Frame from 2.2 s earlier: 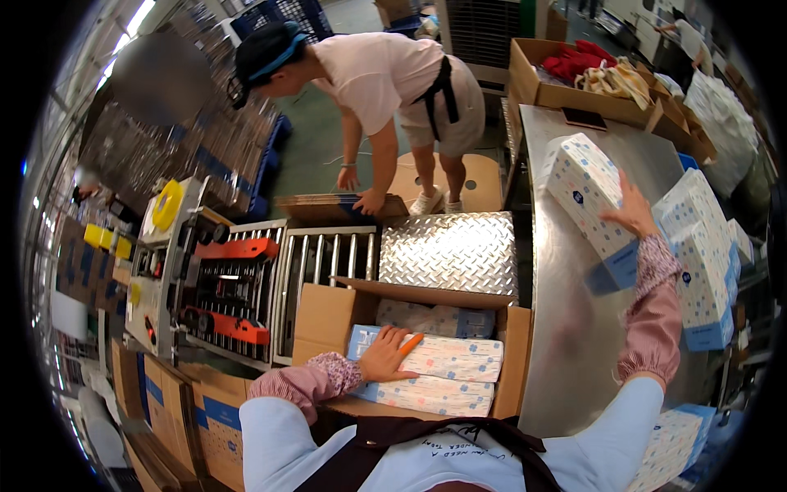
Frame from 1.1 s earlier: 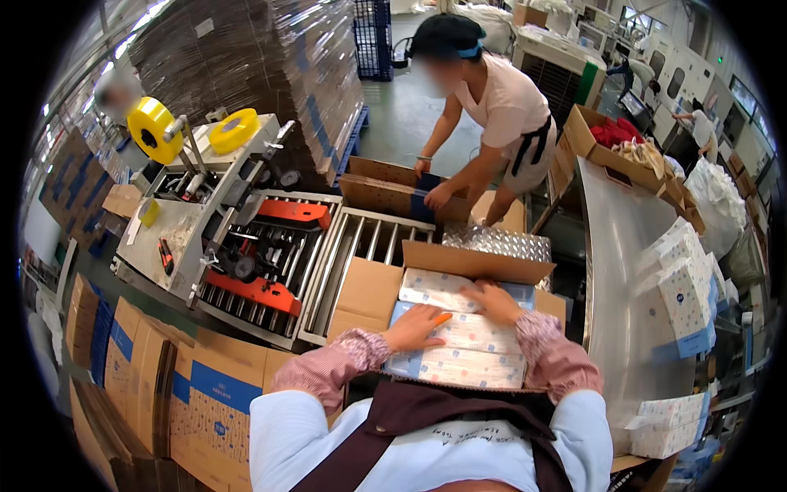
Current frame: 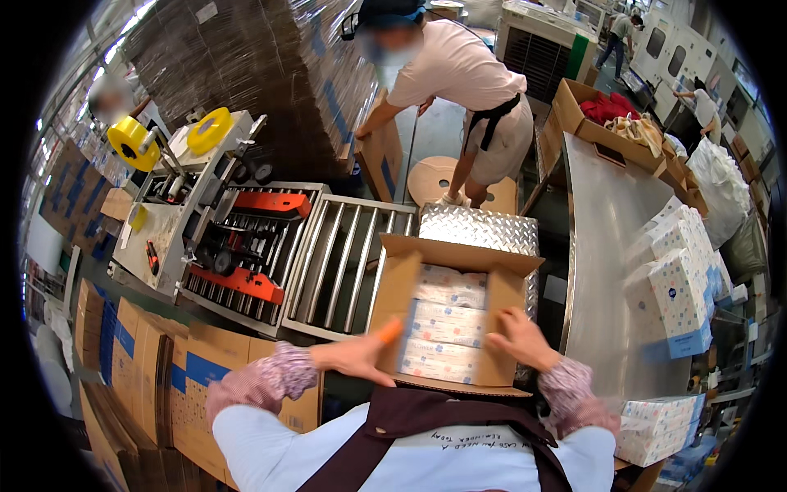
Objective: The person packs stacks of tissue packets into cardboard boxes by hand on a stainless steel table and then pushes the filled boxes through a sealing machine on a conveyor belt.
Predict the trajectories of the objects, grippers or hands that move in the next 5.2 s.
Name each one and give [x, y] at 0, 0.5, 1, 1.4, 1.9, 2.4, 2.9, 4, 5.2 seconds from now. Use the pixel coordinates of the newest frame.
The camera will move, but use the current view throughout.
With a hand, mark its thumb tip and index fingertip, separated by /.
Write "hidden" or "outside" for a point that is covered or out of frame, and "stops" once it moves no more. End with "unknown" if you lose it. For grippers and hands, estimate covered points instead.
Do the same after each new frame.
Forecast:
brown cardboard box: [450, 320] [449, 314] [448, 323] [443, 322] [459, 329] [412, 292] [314, 227] [246, 223] hidden
brown cardboard box: [221, 394] [221, 394] [221, 394] [221, 394] [221, 394] [221, 394] [221, 394] [245, 402] [238, 368]
left hand: [389, 380]/[398, 320] [409, 324]/[381, 282] [381, 298]/[378, 302] [380, 294]/[377, 301] [388, 316]/[390, 314] [350, 268]/[352, 261] [267, 207]/[267, 203] [308, 400]/[275, 396] [329, 416]/[290, 397]
right hand: [491, 337]/[505, 315] [502, 259]/[512, 253] [485, 320]/[484, 315] [432, 277]/[411, 276] [536, 318]/[536, 322] [494, 279]/[489, 291] [379, 217]/[379, 226] [452, 348]/[452, 351] [366, 340]/[371, 319]

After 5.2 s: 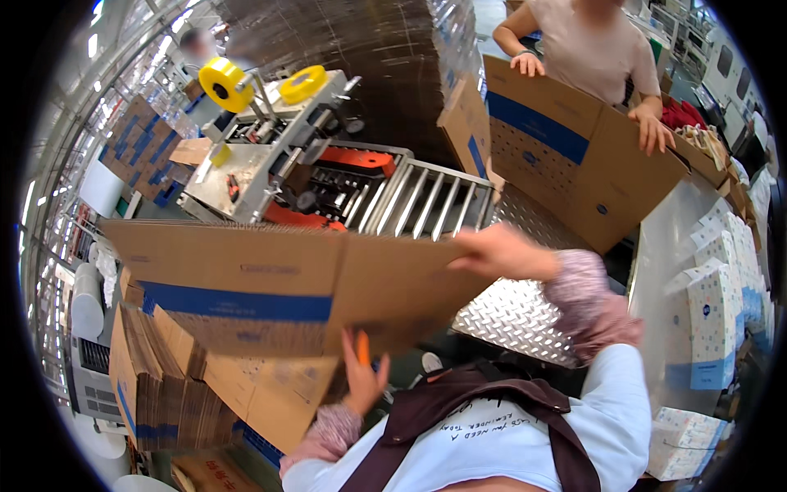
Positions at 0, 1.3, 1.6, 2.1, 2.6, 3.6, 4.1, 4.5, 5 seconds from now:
brown cardboard box: [307, 293] [483, 243] [493, 236] [541, 265] [536, 241] [544, 293] [560, 278] stops
bundle of three tissue packs: hidden hidden hidden hidden hidden hidden [742, 273] [720, 269] [711, 257]
left hand: [387, 357]/[353, 331] [452, 302]/[446, 257] [488, 254]/[494, 215] [449, 257]/[447, 262] [566, 291]/[568, 263] [470, 280]/[475, 251] [534, 255]/[528, 240] [643, 298]/[636, 287] [698, 264]/[693, 243]
right hand: [454, 267]/[462, 250] [485, 257]/[494, 252] [549, 164]/[561, 172] [638, 263]/[636, 257] [585, 269]/[618, 240] [597, 331]/[616, 313] [743, 328]/[742, 333] [748, 286]/[746, 301] [724, 286]/[716, 291]

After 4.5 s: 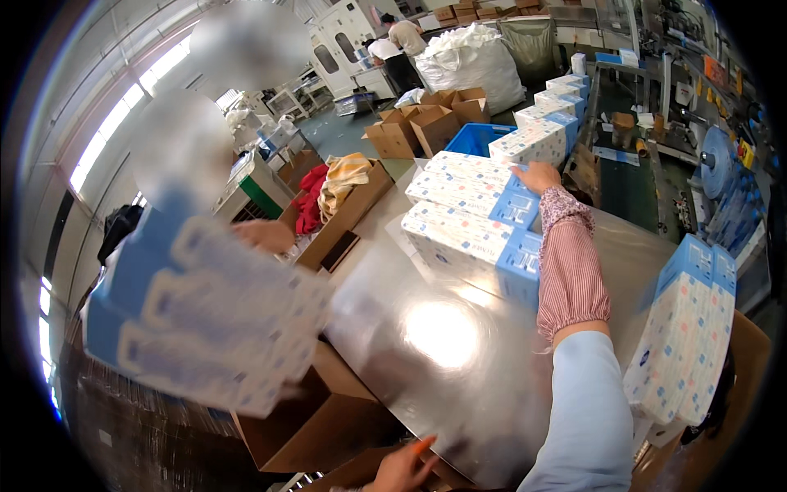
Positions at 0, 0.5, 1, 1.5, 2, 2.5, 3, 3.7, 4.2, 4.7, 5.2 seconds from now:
bundle of three tissue packs: [477, 228] [443, 290] [488, 369] [465, 398] outside outside outside outside outside outside outside
bundle of three tissue packs: hidden [535, 188] [535, 188] [535, 188] [535, 188] [535, 188] [535, 188] [535, 188] [535, 188] [526, 223] [485, 260]
small clear plastic piece: hidden hidden hidden hidden hidden hidden hidden [676, 451] outside hidden hidden
left hand: [439, 456]/[431, 443] [437, 346]/[414, 324] [436, 394]/[415, 369] [420, 433]/[419, 390] outside outside/[358, 488] [423, 476]/[413, 458] outside outside outside [457, 385]/[444, 359]
right hand: [510, 171]/[530, 169] [490, 270]/[498, 262] [544, 343]/[547, 339] [546, 378]/[538, 334] outside [679, 441]/[681, 436] [671, 461]/[669, 460] [691, 420]/[687, 423] outside [586, 294]/[574, 237] [488, 206]/[506, 184]

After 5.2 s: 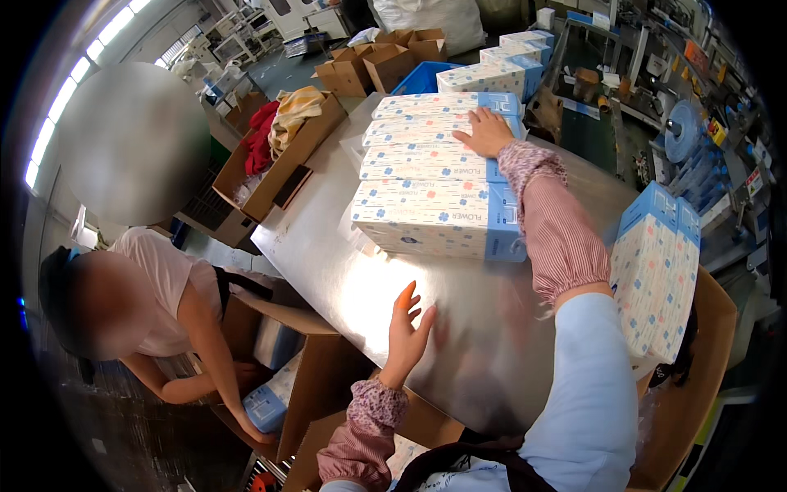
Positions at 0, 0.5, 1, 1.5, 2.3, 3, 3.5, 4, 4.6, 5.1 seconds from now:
brown cardboard box: [387, 445] [387, 445] [387, 445] [387, 445] [387, 445] [370, 477] [360, 482] [374, 481] [301, 491] outside
bundle of three tissue packs: [443, 191] [437, 254] [455, 328] [346, 463] outside outside outside hidden hidden hidden
left hand: [434, 311]/[417, 285] [436, 330]/[406, 302] [401, 350]/[409, 343] [343, 481]/[316, 442] [376, 468]/[349, 451] outside/[322, 490] outside outside outside outside
right hand: [452, 133]/[470, 114] [474, 225]/[494, 210] [509, 301]/[506, 291] [474, 404]/[452, 355] [399, 466]/[369, 456] [392, 410]/[383, 390] [384, 469]/[382, 453] [384, 451]/[376, 443] [308, 459]/[311, 450] outside

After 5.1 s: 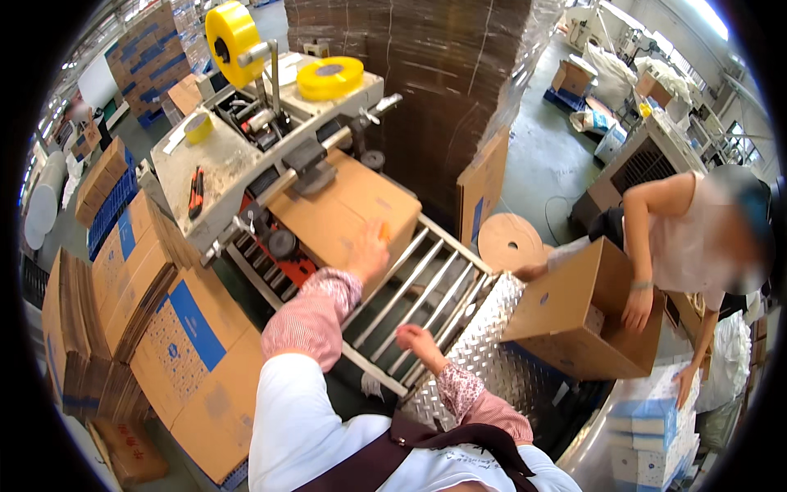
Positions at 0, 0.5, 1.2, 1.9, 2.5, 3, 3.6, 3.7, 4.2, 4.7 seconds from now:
brown cardboard box: [197, 369] [214, 370] [221, 382] [542, 414] [495, 399] [487, 405] [518, 391] [512, 382] [482, 398] [447, 375]
left hand: [385, 252]/[383, 228] [296, 411]/[267, 385] [310, 446]/[296, 426] [480, 344]/[478, 310] [435, 332]/[420, 326] [451, 411]/[471, 365] [426, 334]/[412, 327] [415, 340]/[409, 337] [499, 433]/[504, 411] [365, 327]/[354, 301]
right hand: [401, 330]/[398, 325] [470, 429]/[467, 429] [293, 397]/[298, 382] [579, 424]/[609, 402] [513, 439]/[510, 436] [564, 353]/[570, 352] [593, 415]/[592, 408] [588, 422]/[578, 411] [526, 423]/[560, 397] [518, 427]/[544, 414]

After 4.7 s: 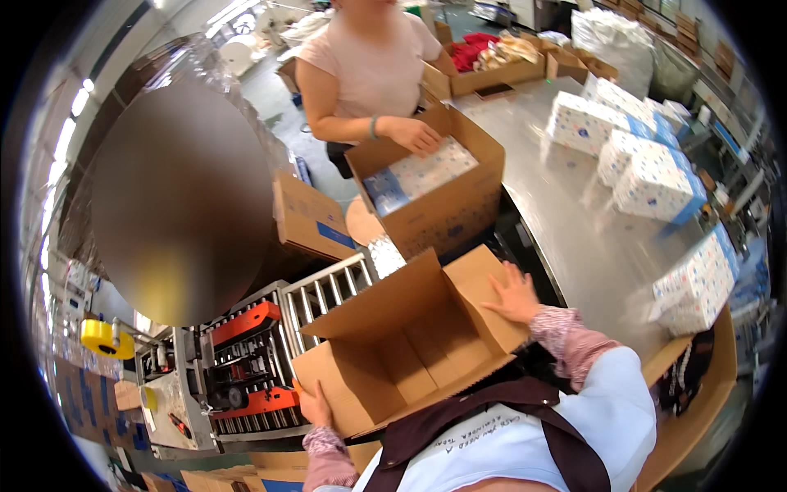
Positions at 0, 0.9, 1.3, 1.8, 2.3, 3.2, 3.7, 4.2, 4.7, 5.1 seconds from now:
brown cardboard box: [406, 344] [454, 310] [462, 319] stops
bundle of three tissue packs: [652, 178] [654, 170] [656, 163] [669, 205] [671, 212] [649, 177] [468, 335] [458, 326] [484, 320] [482, 321]
left hand: [322, 386]/[301, 382] [400, 331]/[381, 308] [568, 167]/[564, 146] [633, 187]/[621, 188] [628, 246]/[625, 216] [583, 243]/[572, 203] [423, 349]/[429, 285] [449, 363]/[451, 312] [483, 347]/[480, 302] [470, 349]/[470, 314]
right hand: [485, 309]/[490, 276] [654, 198]/[644, 152] [661, 214]/[671, 188] [685, 278]/[706, 253] [674, 248]/[691, 229] [670, 243]/[662, 219] [569, 357]/[555, 359] [639, 413]/[640, 415] [691, 382]/[690, 385] [579, 284]/[579, 282]

